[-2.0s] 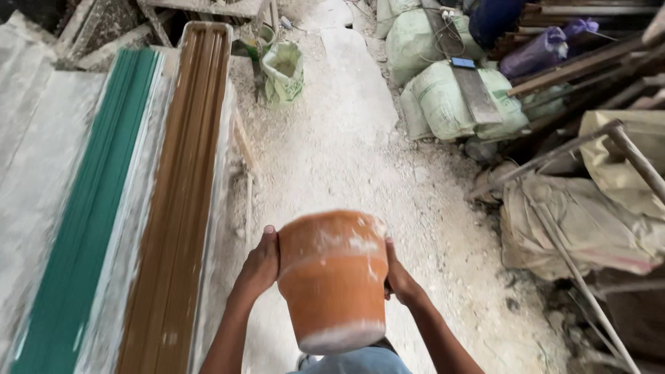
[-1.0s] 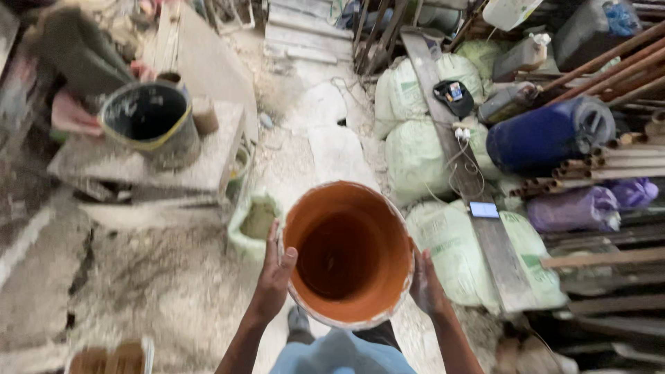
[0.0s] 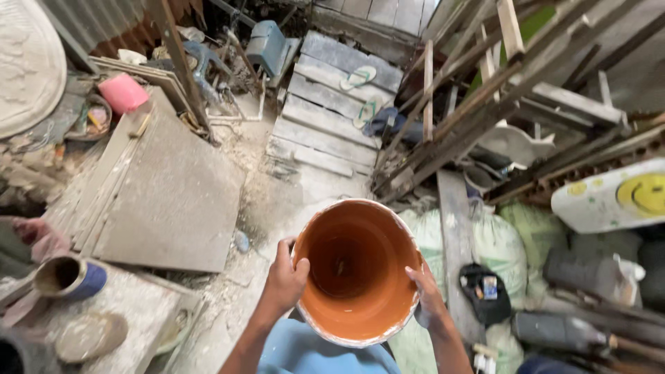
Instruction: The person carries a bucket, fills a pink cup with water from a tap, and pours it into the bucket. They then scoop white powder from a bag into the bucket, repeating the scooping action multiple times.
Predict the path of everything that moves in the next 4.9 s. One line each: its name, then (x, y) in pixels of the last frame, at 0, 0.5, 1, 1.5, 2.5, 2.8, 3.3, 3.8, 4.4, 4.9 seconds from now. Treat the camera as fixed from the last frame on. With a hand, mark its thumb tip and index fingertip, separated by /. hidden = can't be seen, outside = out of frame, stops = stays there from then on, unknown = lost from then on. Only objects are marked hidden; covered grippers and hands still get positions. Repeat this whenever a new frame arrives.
orange plastic bucket: (356, 272) (353, 135) (302, 60) (283, 28) (259, 127) (252, 202) (250, 199) (245, 164) stops
pink cup with handle: (123, 93) (123, 93) (123, 93) (123, 93) (123, 93) (123, 93) (123, 93) (111, 107) (214, 144) (206, 128)
metal tap handle: hidden hidden hidden hidden hidden (213, 116) (213, 116) (213, 116) (206, 113) (200, 111)
left hand: (305, 256)/(297, 238) (314, 118)/(300, 110) (272, 89)/(253, 84) (283, 68)/(254, 68) (288, 138)/(277, 155) (277, 177)/(272, 192) (234, 202)/(231, 214) (116, 137)/(95, 134) (224, 163)/(223, 168) (222, 140)/(225, 147)
right hand: (409, 269)/(405, 248) (394, 117)/(386, 114) (332, 32)/(323, 35) outside (248, 87)/(235, 91) (224, 102)/(214, 104) (218, 106)/(210, 116) (222, 106)/(209, 110) (210, 113)/(202, 109) (202, 113)/(202, 106)

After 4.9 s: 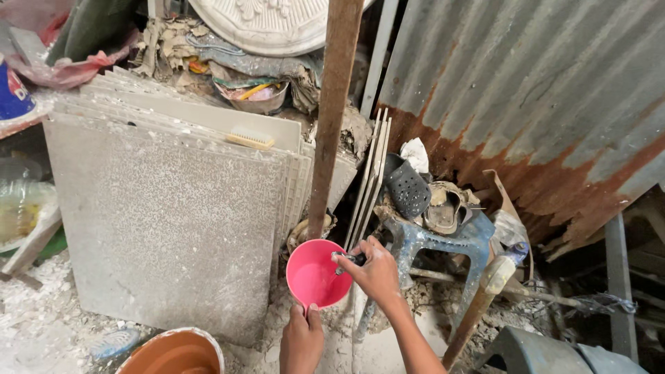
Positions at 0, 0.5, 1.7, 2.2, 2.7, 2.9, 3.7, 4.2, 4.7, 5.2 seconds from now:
pink cup with handle: (318, 273) (317, 276) (329, 292) (329, 291) (329, 292) (331, 292) (331, 292) (331, 290) stops
left hand: (314, 307)/(307, 316) (307, 306)/(297, 306) (308, 307)/(303, 319) (307, 307)/(300, 317) (308, 306)/(301, 315) (309, 307)/(302, 317) (310, 307)/(305, 319) (309, 306)/(305, 318) (309, 305)/(305, 317) (322, 312)/(316, 323)
right hand: (337, 260)/(358, 259) (353, 250)/(354, 253) (362, 257)/(343, 251) (359, 255)/(342, 250) (359, 256)/(344, 251) (359, 256)/(344, 251) (359, 255)/(346, 253) (359, 256)/(345, 254) (363, 258)/(346, 254) (352, 263)/(346, 258)

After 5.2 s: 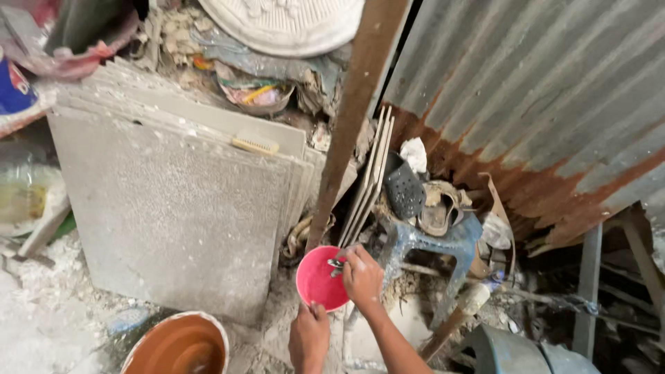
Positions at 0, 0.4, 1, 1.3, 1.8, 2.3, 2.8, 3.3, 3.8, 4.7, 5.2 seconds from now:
metal tap handle: (337, 264) (332, 256) stops
left hand: (319, 301)/(313, 310) (309, 292)/(309, 302) (304, 298)/(302, 308) (303, 296)/(300, 305) (308, 293)/(304, 303) (304, 293)/(301, 302) (304, 295)/(299, 306) stops
right hand: (349, 261)/(343, 256) (342, 255)/(337, 252) (341, 250)/(335, 247) (340, 250)/(334, 245) (340, 252)/(334, 247) (341, 256)/(333, 249) (344, 255)/(336, 249) stops

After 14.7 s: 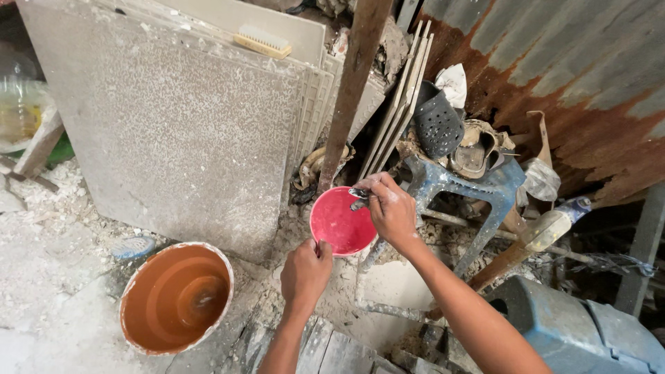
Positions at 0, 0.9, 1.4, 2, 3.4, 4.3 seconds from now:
orange plastic bucket: (177, 298) (177, 298) (177, 298) (196, 289) (191, 302) (191, 302)
pink cup with handle: (344, 221) (330, 227) (215, 259) (184, 295) (334, 230) (346, 215)
metal tap handle: (359, 193) (375, 204) (375, 204) (375, 204) (375, 204) (364, 195)
left hand: (325, 242)/(320, 255) (310, 249)/(306, 260) (195, 289)/(196, 303) (183, 318)/(168, 332) (323, 246)/(314, 251) (335, 241)/(327, 248)
right hand: (374, 193)/(361, 185) (388, 199)/(382, 211) (283, 290)/(277, 300) (246, 289)/(251, 294) (385, 220)/(379, 202) (365, 197)/(384, 196)

